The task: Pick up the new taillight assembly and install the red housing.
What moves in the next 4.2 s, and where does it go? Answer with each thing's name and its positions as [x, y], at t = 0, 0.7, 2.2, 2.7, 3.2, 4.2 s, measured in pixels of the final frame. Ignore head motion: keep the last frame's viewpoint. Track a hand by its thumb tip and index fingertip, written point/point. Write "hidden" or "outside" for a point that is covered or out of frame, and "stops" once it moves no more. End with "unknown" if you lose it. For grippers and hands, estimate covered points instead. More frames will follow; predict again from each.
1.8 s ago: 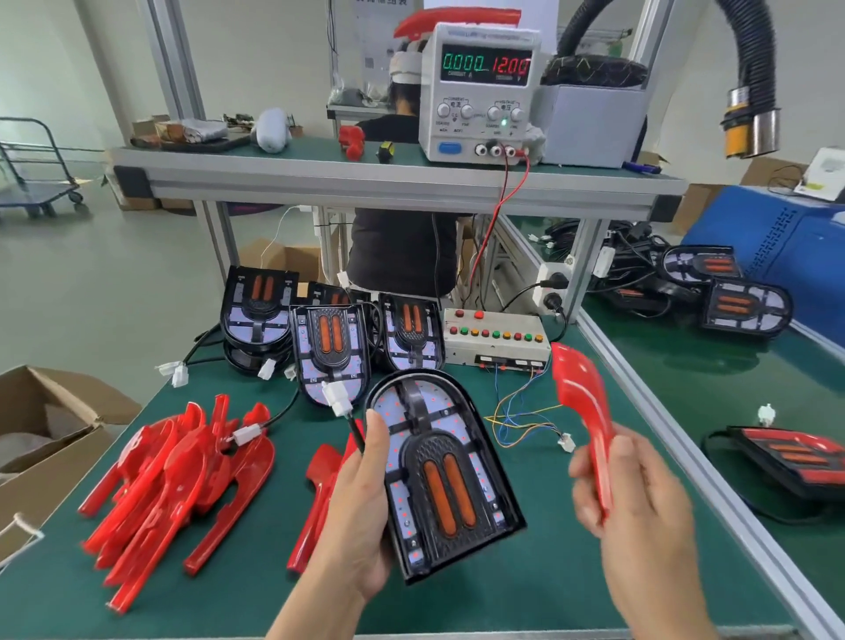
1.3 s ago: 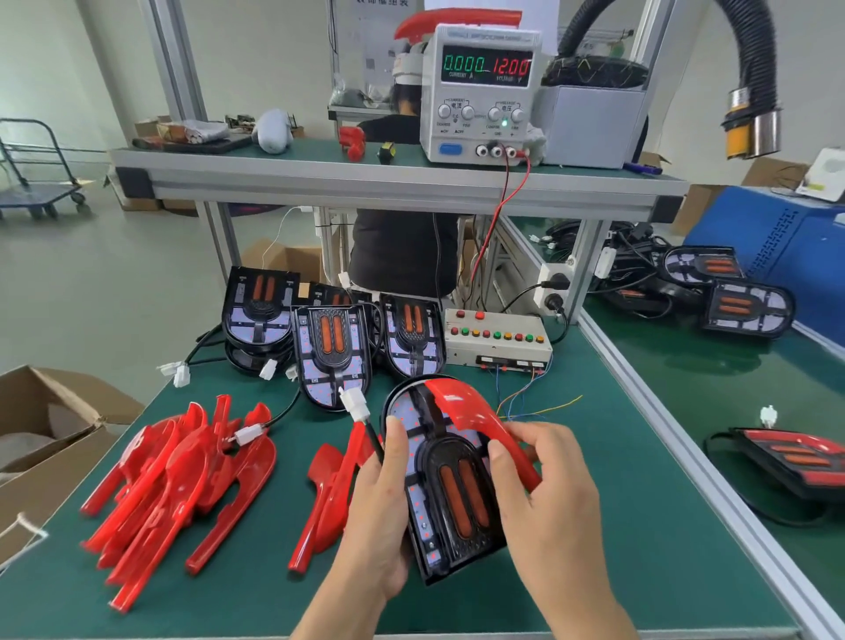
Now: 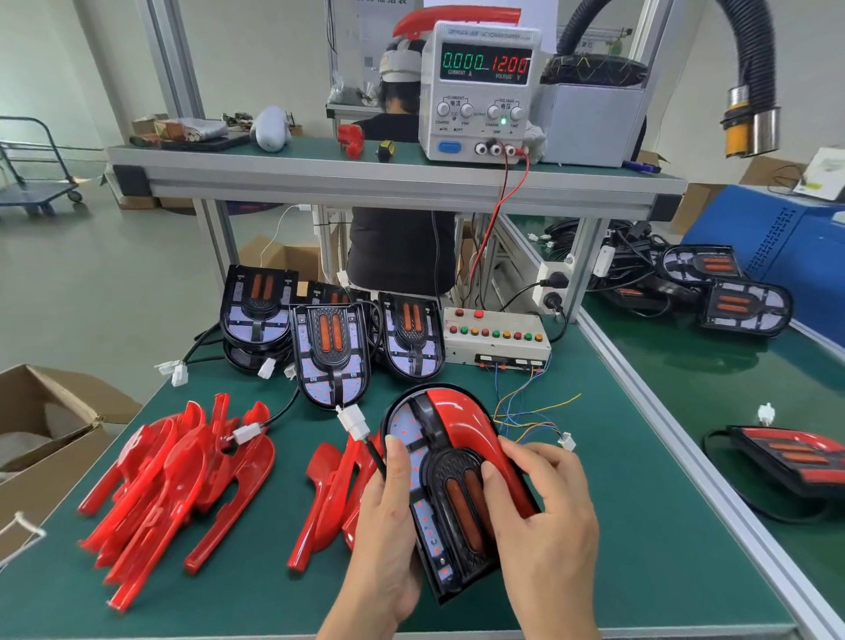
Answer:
black taillight assembly with cable: [453, 491] [448, 462] [470, 473] [471, 475] [477, 478] [503, 486]
curved red housing piece: [483, 438] [473, 419] [497, 425] [492, 427] [498, 436] [532, 444]
left hand: [403, 439]/[447, 443] [383, 409]/[439, 420] [447, 384]/[449, 388] [443, 392]/[443, 387] [451, 400]/[441, 394] [459, 366]/[483, 402]
right hand: [482, 469]/[494, 441] [516, 475]/[505, 447] [543, 485]/[521, 451] [536, 486]/[517, 456] [542, 492]/[520, 457] [554, 522]/[526, 494]

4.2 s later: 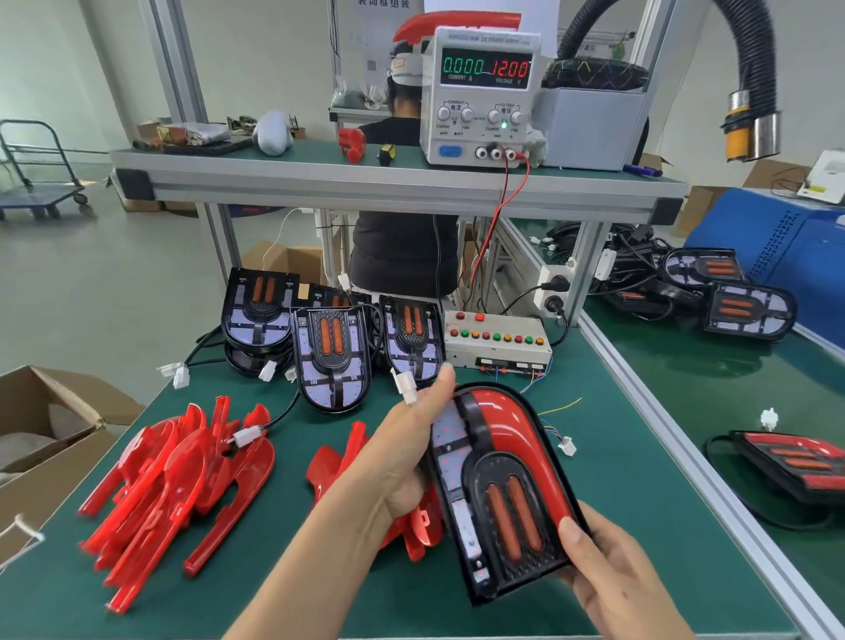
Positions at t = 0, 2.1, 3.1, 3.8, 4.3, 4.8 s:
black taillight assembly with cable: [502, 491] [516, 429] [500, 430] [494, 432] [497, 429] [499, 427]
curved red housing piece: [531, 449] [542, 414] [530, 405] stops
curved red housing piece: [238, 500] [246, 483] [454, 403] [459, 410] [463, 423] [462, 417]
left hand: [458, 370]/[482, 406] [243, 507]/[255, 487] [455, 410]/[446, 399] [462, 409]/[443, 429] [484, 425]/[473, 422] [482, 420]/[480, 418]
right hand: [553, 527]/[525, 499] [555, 461]/[519, 440] [545, 458]/[512, 450] [539, 465]/[504, 452] [547, 460]/[509, 447] [512, 462]/[547, 423]

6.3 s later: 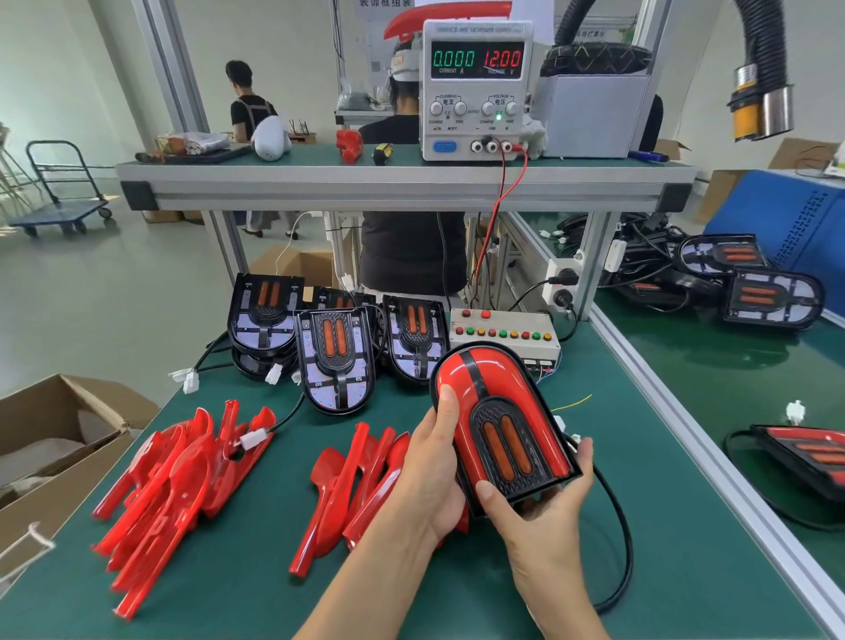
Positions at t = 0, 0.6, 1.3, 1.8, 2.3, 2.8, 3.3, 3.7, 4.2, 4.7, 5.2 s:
black taillight assembly with cable: [502, 430] [498, 430] [489, 434] [490, 435] [493, 434] [500, 430] [512, 455] [534, 458] [534, 466] [528, 474] [526, 474]
curved red housing piece: [529, 402] [526, 405] [516, 408] [517, 408] [521, 407] [528, 405] [545, 436] [568, 444] [570, 452] [564, 463] [562, 467]
curved red housing piece: [458, 422] [453, 425] [443, 433] [446, 434] [451, 431] [460, 429] [476, 448] [499, 449] [501, 454] [495, 462] [493, 464]
left hand: [454, 386]/[483, 398] [446, 378]/[489, 399] [440, 357]/[479, 387] [453, 360]/[477, 391] [467, 387]/[477, 401] [469, 382]/[485, 396] [492, 401]/[496, 404] [526, 406]/[526, 404] [534, 418]/[530, 418] [520, 423]/[523, 409] [520, 415]/[521, 419]
right hand: [477, 491]/[582, 431] [474, 500]/[581, 433] [457, 503]/[574, 434] [467, 507]/[574, 436] [474, 503]/[575, 432] [473, 497]/[573, 433] [578, 431]/[530, 430] [580, 427]/[533, 423] [592, 421]/[552, 444] [543, 401]/[532, 398] [531, 402]/[526, 402]

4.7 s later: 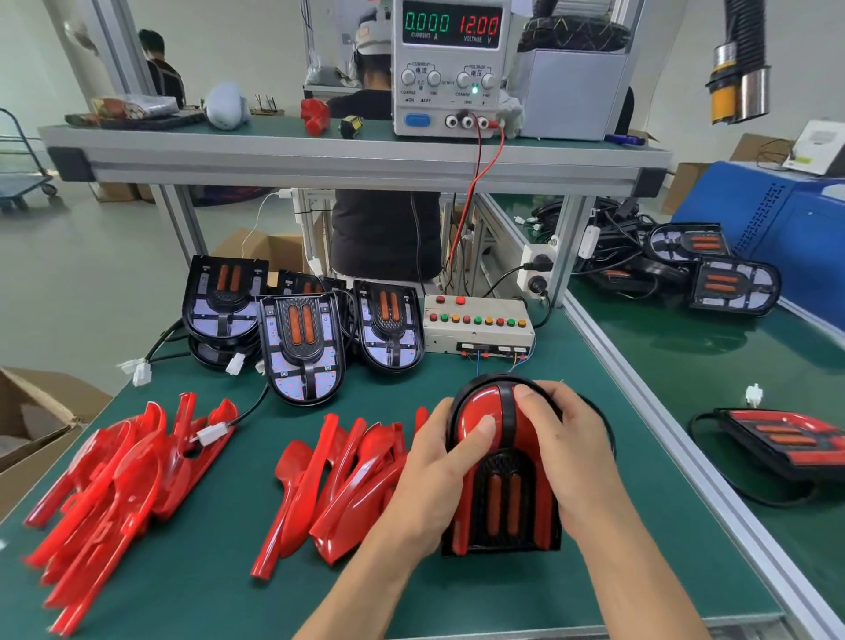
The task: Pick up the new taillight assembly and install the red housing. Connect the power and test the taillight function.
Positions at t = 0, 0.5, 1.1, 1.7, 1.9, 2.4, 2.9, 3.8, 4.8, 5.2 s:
black taillight assembly with cable: [503, 466] [501, 467] [508, 470] [609, 457] [605, 485] [610, 512] [602, 496] [634, 505] stops
curved red housing piece: [540, 454] [538, 458] [543, 449] [639, 449] [638, 471] [646, 495] [635, 479] [650, 494] stops
curved red housing piece: [469, 454] [467, 456] [465, 460] [589, 432] [571, 457] [574, 489] [569, 478] hidden hidden hidden
white test connector with colored wires: [524, 417] [524, 417] [524, 417] [524, 417] [524, 417] [524, 417] [524, 417] hidden [501, 387] [495, 389]
left hand: [495, 413]/[498, 399] [496, 405]/[496, 409] [482, 393]/[491, 403] [491, 447]/[489, 428] [472, 435]/[475, 413] [487, 449]/[489, 425] [487, 432]/[492, 418] [536, 419]/[535, 418] [496, 411]/[514, 411] [494, 412]/[514, 412]
right hand: [519, 390]/[508, 387] [506, 391]/[502, 391] [558, 394]/[543, 375] [637, 459]/[612, 448] [635, 470]/[622, 471] [636, 488]/[646, 498] [602, 473]/[615, 447] [535, 436]/[537, 435] [522, 429]/[520, 452] [522, 428]/[518, 453]

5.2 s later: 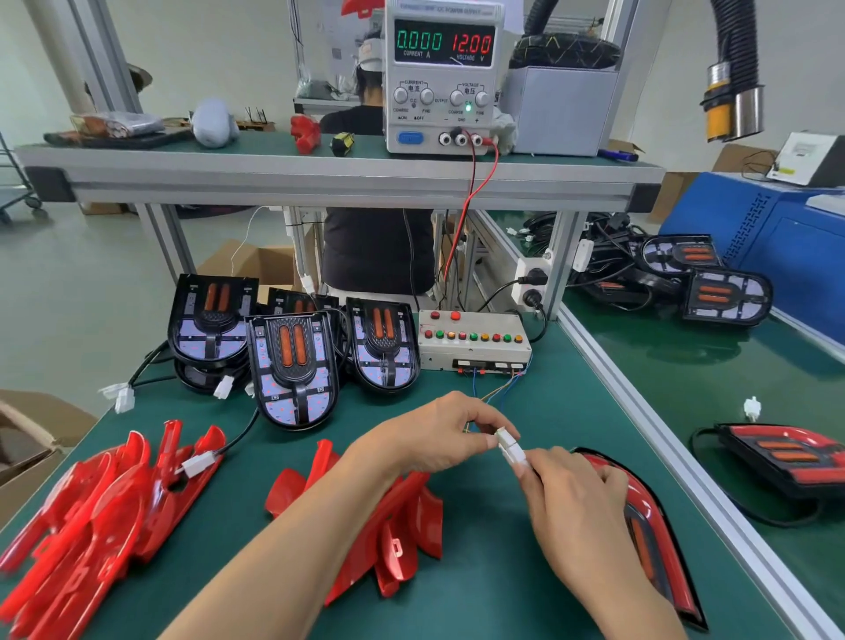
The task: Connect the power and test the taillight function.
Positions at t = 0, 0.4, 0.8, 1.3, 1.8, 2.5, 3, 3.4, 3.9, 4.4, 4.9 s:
black taillight assembly with cable: [643, 537] [643, 537] [643, 537] [643, 537] [643, 537] [643, 537] [643, 537] [643, 537] [594, 518] [588, 472] [589, 472]
curved red housing piece: [656, 523] [656, 523] [656, 523] [656, 523] [656, 523] [656, 523] [656, 523] [656, 523] [630, 505] [629, 458] [630, 461]
curved red housing piece: hidden hidden hidden hidden hidden hidden hidden [595, 511] [551, 492] [549, 452] [549, 453]
white test connector with colored wires: [504, 438] [506, 447] [507, 452] [510, 445] [503, 458] [501, 465] [498, 465] [496, 467] [491, 475] [499, 454] [499, 454]
left hand: [494, 436]/[515, 436] [503, 430]/[511, 444] [505, 436]/[515, 447] [488, 449]/[509, 434] [495, 430]/[484, 443] [491, 450]/[478, 459] [485, 445]/[478, 456] [476, 443]/[477, 455] [467, 455]/[474, 454] [446, 367]/[449, 361] [429, 364]/[430, 344]
right hand: [523, 454]/[520, 479] [519, 471]/[524, 491] [522, 473]/[526, 493] [526, 460]/[530, 486] [521, 458]/[522, 493] [516, 462]/[523, 498] [503, 464]/[517, 494] [713, 568]/[703, 602] [632, 560]/[618, 585] [621, 530]/[610, 522] [615, 538]/[608, 530]

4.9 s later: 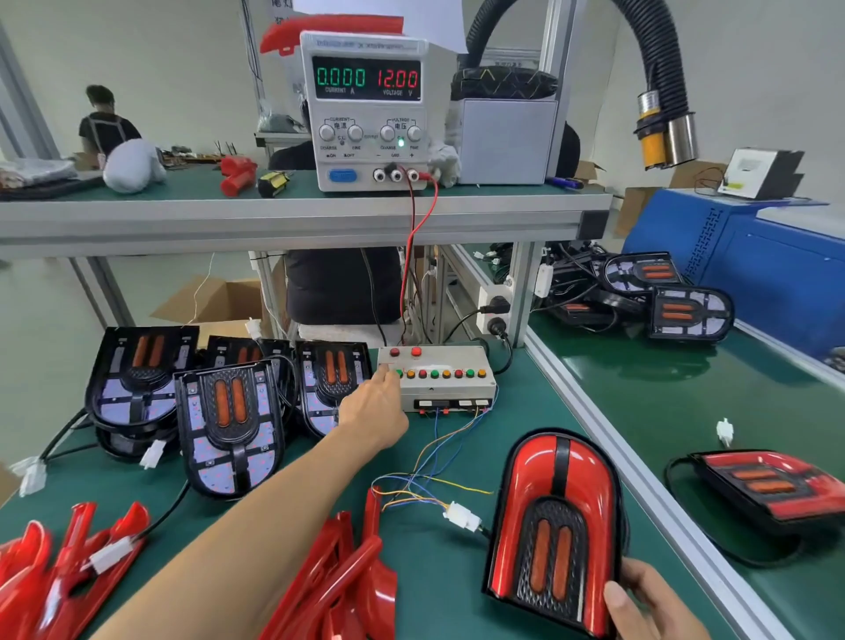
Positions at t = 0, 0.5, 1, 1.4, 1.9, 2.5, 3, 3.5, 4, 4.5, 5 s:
left hand: [385, 409]/[388, 386] [385, 411]/[393, 388] [385, 409]/[394, 383] [389, 413]/[406, 368] [395, 407]/[405, 370] [394, 402]/[405, 372] [419, 394]/[428, 372] [453, 397]/[467, 368] [452, 402]/[467, 368] [452, 404]/[469, 367] [462, 516]/[464, 500]
right hand: [590, 604]/[582, 596] [605, 595]/[590, 572] [606, 595]/[591, 572] [608, 598]/[589, 573] [604, 593]/[589, 578] [605, 593]/[589, 577] [605, 596]/[588, 574] [601, 600]/[585, 580] [605, 593]/[590, 575] [604, 591]/[589, 576] [617, 586]/[600, 578]

